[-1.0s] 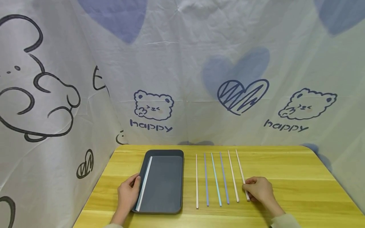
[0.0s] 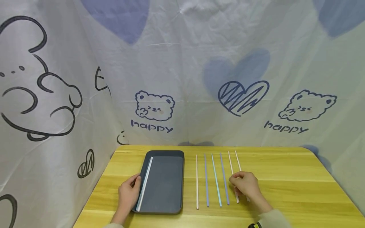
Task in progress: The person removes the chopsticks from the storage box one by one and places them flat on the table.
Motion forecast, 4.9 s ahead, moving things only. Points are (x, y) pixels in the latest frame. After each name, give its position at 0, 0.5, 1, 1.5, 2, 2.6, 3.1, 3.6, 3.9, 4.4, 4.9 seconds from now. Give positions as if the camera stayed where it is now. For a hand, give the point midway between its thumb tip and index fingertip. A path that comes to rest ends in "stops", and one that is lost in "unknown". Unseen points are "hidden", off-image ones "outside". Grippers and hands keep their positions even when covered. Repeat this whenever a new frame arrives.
right hand: (227, 176) (205, 173) (185, 174) (169, 179) (160, 183) (156, 188) (152, 191) (148, 192) (144, 193) stops

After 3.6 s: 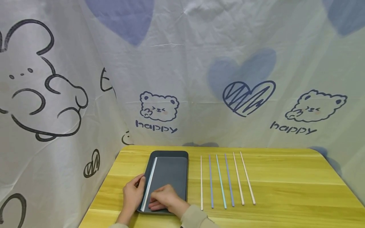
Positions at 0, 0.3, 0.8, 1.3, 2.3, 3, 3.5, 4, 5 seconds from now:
white chopstick: (150, 184) (150, 184) (150, 184) (150, 184) (150, 182) (151, 183) (155, 182) (160, 175) (185, 167)
right hand: (152, 192) (148, 194) (147, 193) (148, 193) (148, 191) (148, 193) (152, 187) (159, 182) (183, 174)

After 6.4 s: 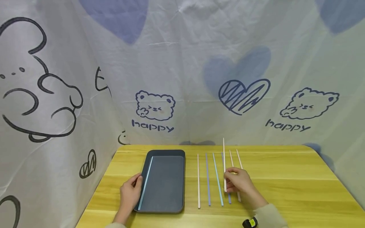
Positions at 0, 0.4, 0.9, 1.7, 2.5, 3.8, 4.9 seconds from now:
white chopstick: (225, 165) (232, 165) (245, 168) (252, 173) stops
right hand: (221, 171) (230, 170) (242, 173) (250, 178) (249, 180) (213, 168) (185, 173)

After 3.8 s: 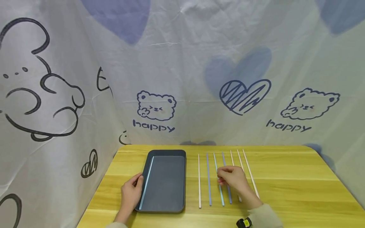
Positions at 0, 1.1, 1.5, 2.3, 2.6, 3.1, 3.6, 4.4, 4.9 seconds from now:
right hand: (214, 168) (186, 173) (175, 176) (164, 182) (160, 184) (155, 186) (152, 188) (146, 190) (145, 188)

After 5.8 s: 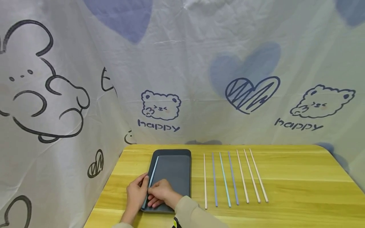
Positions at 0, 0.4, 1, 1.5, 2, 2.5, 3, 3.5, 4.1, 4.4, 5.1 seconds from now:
light blue chopstick: (152, 181) (151, 182) (157, 180) (162, 176) (172, 168) (181, 164) (200, 161) (214, 160) (236, 163) (246, 165) (266, 171)
right hand: (149, 189) (149, 190) (154, 185) (161, 182) (171, 175) (180, 170) (198, 167) (212, 165) (233, 168) (243, 169) (262, 175)

